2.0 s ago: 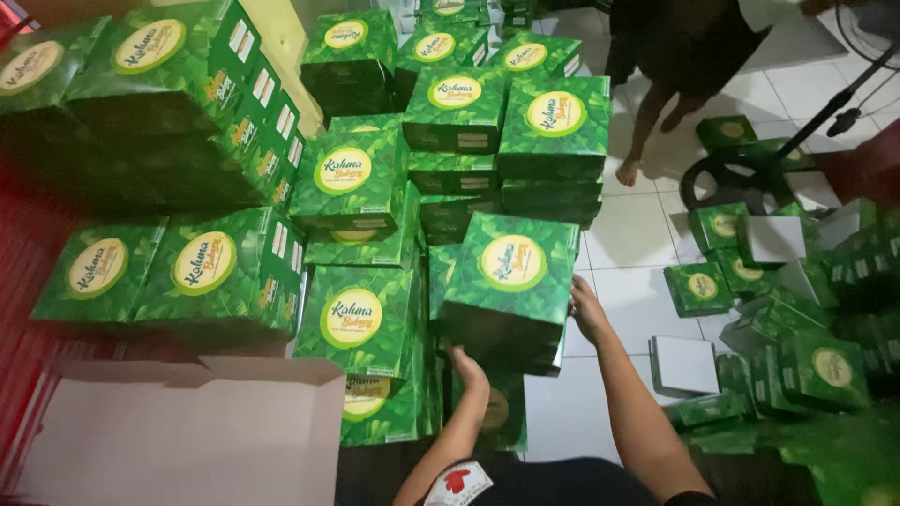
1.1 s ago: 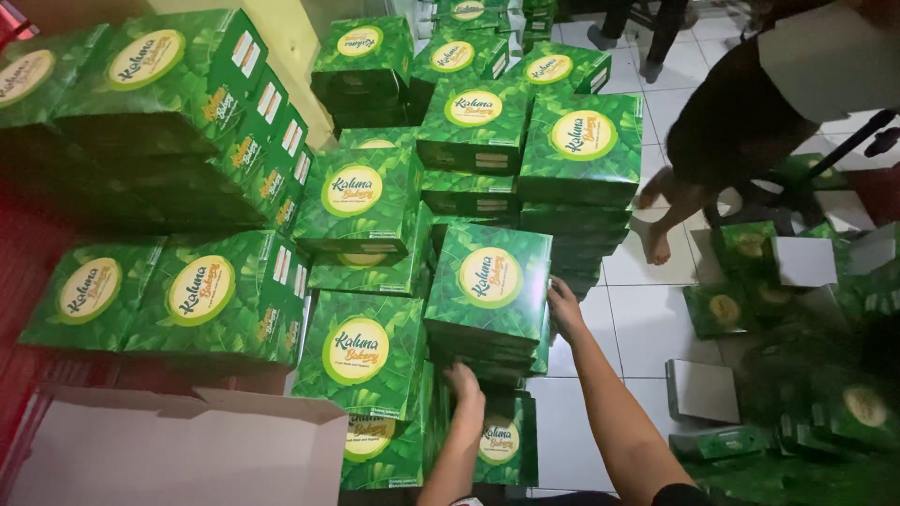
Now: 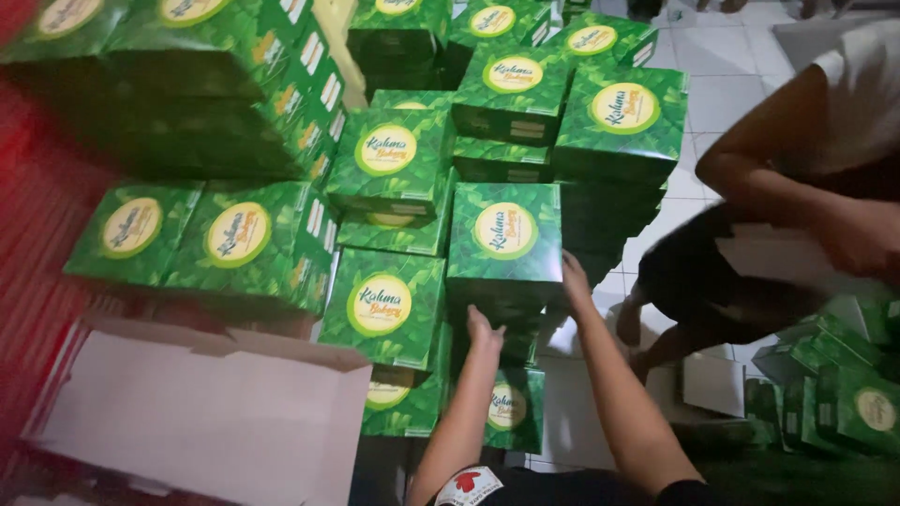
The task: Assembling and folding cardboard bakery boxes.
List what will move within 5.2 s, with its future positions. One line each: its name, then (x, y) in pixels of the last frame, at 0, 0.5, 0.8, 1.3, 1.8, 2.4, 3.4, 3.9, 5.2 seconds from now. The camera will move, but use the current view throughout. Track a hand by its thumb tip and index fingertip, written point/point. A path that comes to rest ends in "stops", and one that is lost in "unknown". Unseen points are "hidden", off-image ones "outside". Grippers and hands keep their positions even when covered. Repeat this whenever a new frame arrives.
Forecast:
stack of green bakery boxes: (505, 257) (549, 260) stops
green bakery box with white interior: hidden outside outside outside outside (101, 417) (59, 465) (113, 432) (79, 450)
left hand: (471, 304)/(476, 306) (451, 308)/(461, 287) (263, 268)/(252, 242) (64, 286)/(39, 263) (122, 455)/(75, 457) outside outside/(214, 503) outside outside
right hand: (559, 255)/(555, 249) (579, 260)/(588, 249) (524, 239)/(533, 225) (382, 245)/(381, 228) (330, 255)/(334, 243) (248, 366)/(253, 334) (266, 409)/(279, 397) outside outside

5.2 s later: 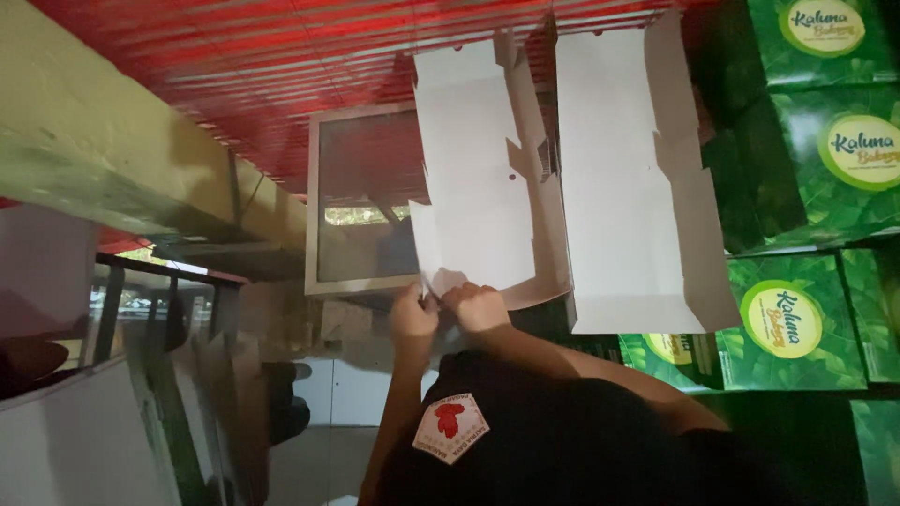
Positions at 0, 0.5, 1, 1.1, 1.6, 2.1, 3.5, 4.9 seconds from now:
green bakery box with white interior: (485, 176) (486, 190) (481, 199) (480, 200) (473, 203) (455, 203) (445, 188) (453, 197)
left hand: (428, 296)/(418, 294) (436, 303)/(444, 305) (425, 297)/(432, 295) (430, 298)/(436, 300) (428, 296)/(433, 298) (439, 303)/(426, 296) (393, 153)/(387, 158) (421, 245)/(390, 234)
right hand: (450, 309)/(451, 304) (450, 315)/(449, 291) (450, 313)/(445, 289) (446, 318)/(445, 293) (444, 302)/(447, 298) (435, 298)/(429, 294) (408, 293)/(410, 248) (521, 250)/(512, 227)

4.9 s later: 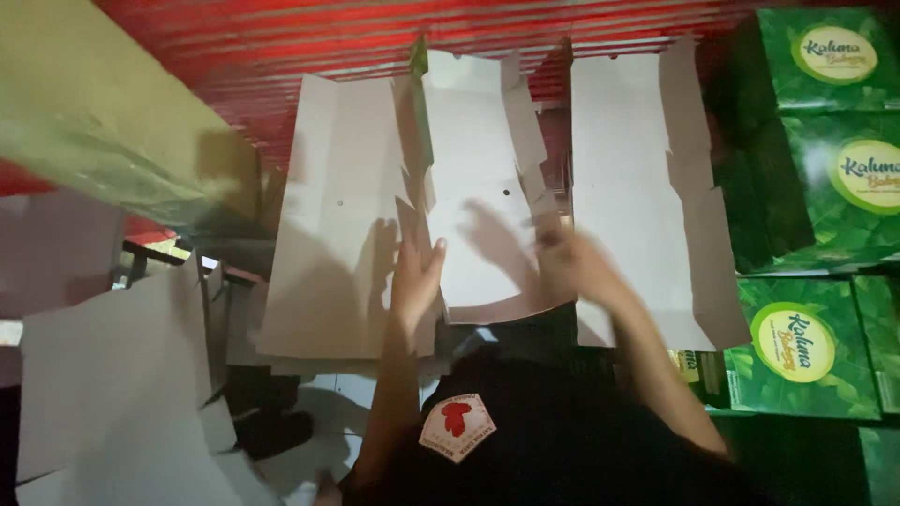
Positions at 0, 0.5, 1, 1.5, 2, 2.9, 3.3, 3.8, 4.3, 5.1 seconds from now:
green bakery box with white interior: (482, 190) (478, 184) (307, 111) (352, 95) (427, 105) (550, 206) (544, 203) (550, 199) (550, 202) (544, 215)
flat white cardboard box blank: (651, 200) (641, 205) (663, 210) (465, 263) (381, 272) (407, 205) stops
left hand: (441, 243)/(410, 231) (418, 227)/(416, 230) (175, 124)/(174, 100) (106, 84)/(118, 63) (299, 74)/(306, 58) (551, 204)/(531, 174) (594, 171)/(581, 175) (593, 233)/(597, 210) (599, 244)/(601, 219) (590, 242)/(597, 242)
right hand: (540, 254)/(532, 231) (711, 218)/(722, 220) (733, 153)/(739, 145) (566, 173)/(571, 192) (442, 221)/(444, 211) (619, 259)/(626, 247) (619, 221)/(621, 227) (618, 222)/(613, 224) (614, 227)/(608, 230) (607, 240)/(605, 247)

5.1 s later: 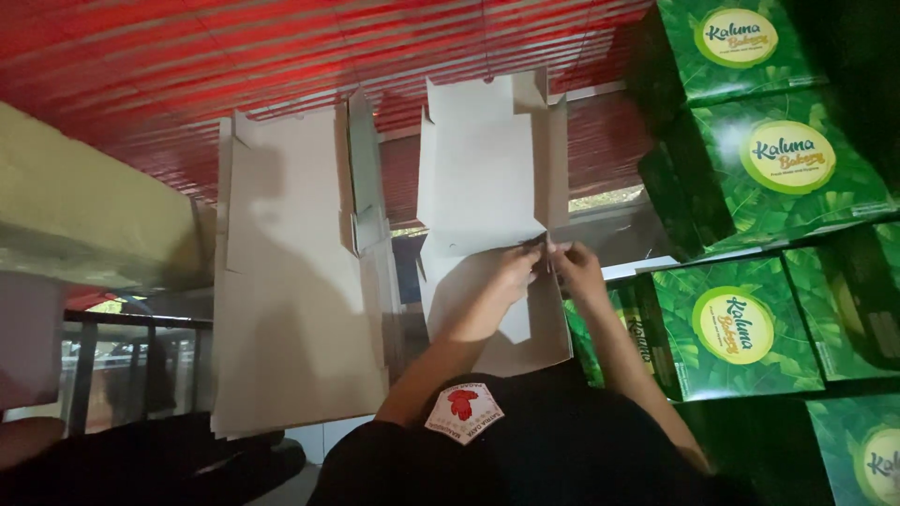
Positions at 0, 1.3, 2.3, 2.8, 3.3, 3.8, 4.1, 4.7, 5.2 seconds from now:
green bakery box with white interior: (494, 229) (476, 228) (493, 246) (488, 247) (511, 249) (526, 251) (542, 255) (539, 260) (549, 261)
left hand: (542, 248)/(549, 247) (568, 139)/(542, 114) (552, 191)/(548, 179) (549, 174)/(547, 161) (524, 198)/(514, 186) (450, 194)/(437, 172) (463, 211)/(452, 190) (473, 213)/(469, 206) (480, 216)/(471, 206)
right hand: (555, 246)/(554, 253) (577, 160)/(583, 162) (577, 168)/(580, 181) (568, 185)/(578, 179) (593, 188)/(601, 175) (551, 194)/(564, 180) (487, 205)/(493, 183) (499, 222)/(497, 207) (494, 215)/(495, 198)

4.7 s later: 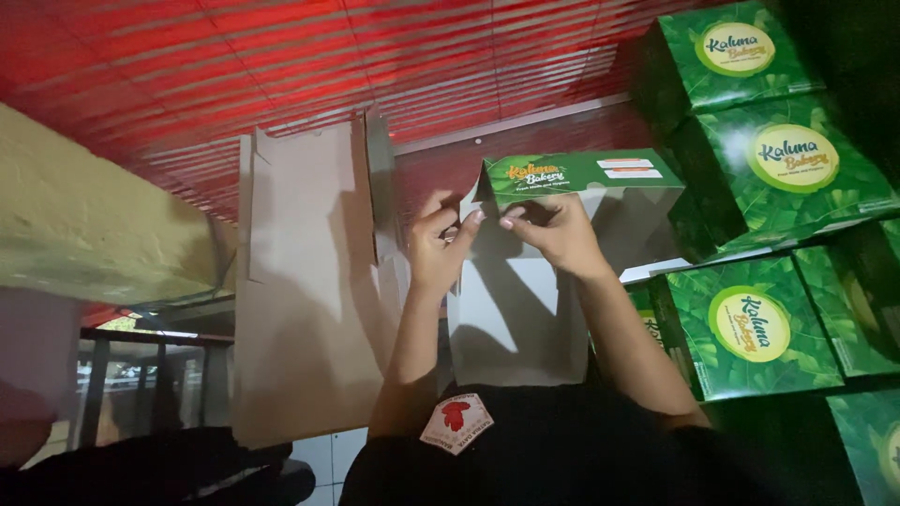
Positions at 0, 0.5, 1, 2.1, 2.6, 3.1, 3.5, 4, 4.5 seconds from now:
left hand: (480, 214)/(476, 208) (486, 219)/(478, 208) (493, 233)/(485, 206) (472, 271)/(464, 264) (474, 275)/(477, 271) (476, 266)/(474, 268) (486, 284)/(478, 280) (493, 269)/(486, 271) (474, 258)/(467, 258)
right hand: (505, 224)/(504, 209) (500, 217)/(501, 201) (490, 202)/(487, 199) (481, 271)/(481, 259) (484, 278)/(484, 260) (492, 266)/(484, 268) (490, 270)/(484, 272) (488, 263)/(484, 271) (562, 293)/(574, 294)

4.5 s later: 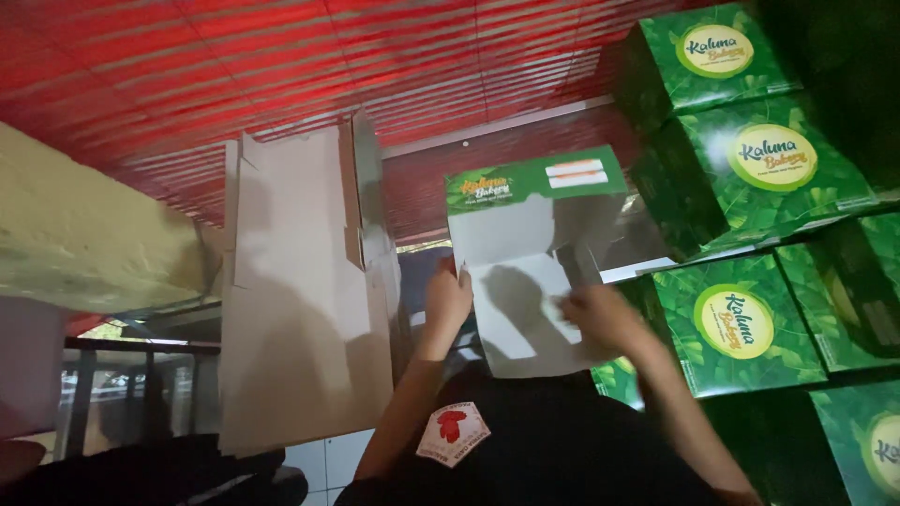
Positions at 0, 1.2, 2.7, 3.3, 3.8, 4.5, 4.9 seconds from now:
green bakery box with white interior: (532, 263) (541, 323) (522, 236) (510, 242) (511, 239) (528, 266) (535, 256)
left hand: (465, 265)/(458, 266) (469, 303)/(465, 321) (452, 264)/(450, 200) (444, 302)/(457, 264) (444, 310)/(459, 269) (490, 315)/(480, 303) (493, 319)/(468, 296)
right hand: (554, 299)/(565, 299) (605, 310)/(605, 292) (597, 249)/(598, 189) (581, 296)/(580, 255) (562, 292)/(575, 265) (598, 297)/(602, 286) (589, 298)/(608, 286)

